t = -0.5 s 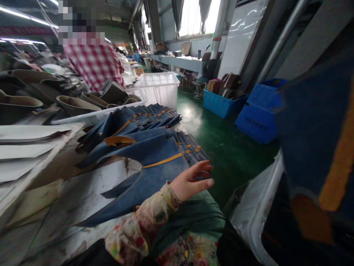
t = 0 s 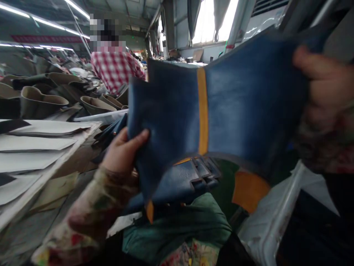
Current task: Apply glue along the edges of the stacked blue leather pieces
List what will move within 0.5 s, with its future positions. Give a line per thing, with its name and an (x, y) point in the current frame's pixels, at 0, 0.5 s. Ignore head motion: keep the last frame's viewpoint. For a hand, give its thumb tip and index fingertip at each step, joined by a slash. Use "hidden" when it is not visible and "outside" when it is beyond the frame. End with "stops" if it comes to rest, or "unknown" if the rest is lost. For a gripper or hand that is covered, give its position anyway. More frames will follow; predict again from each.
blue leather piece with orange stripe: (207, 111) (151, 137)
small metal snips: (170, 130) (135, 89)
left hand: (149, 132)/(144, 126) (142, 108)/(142, 104)

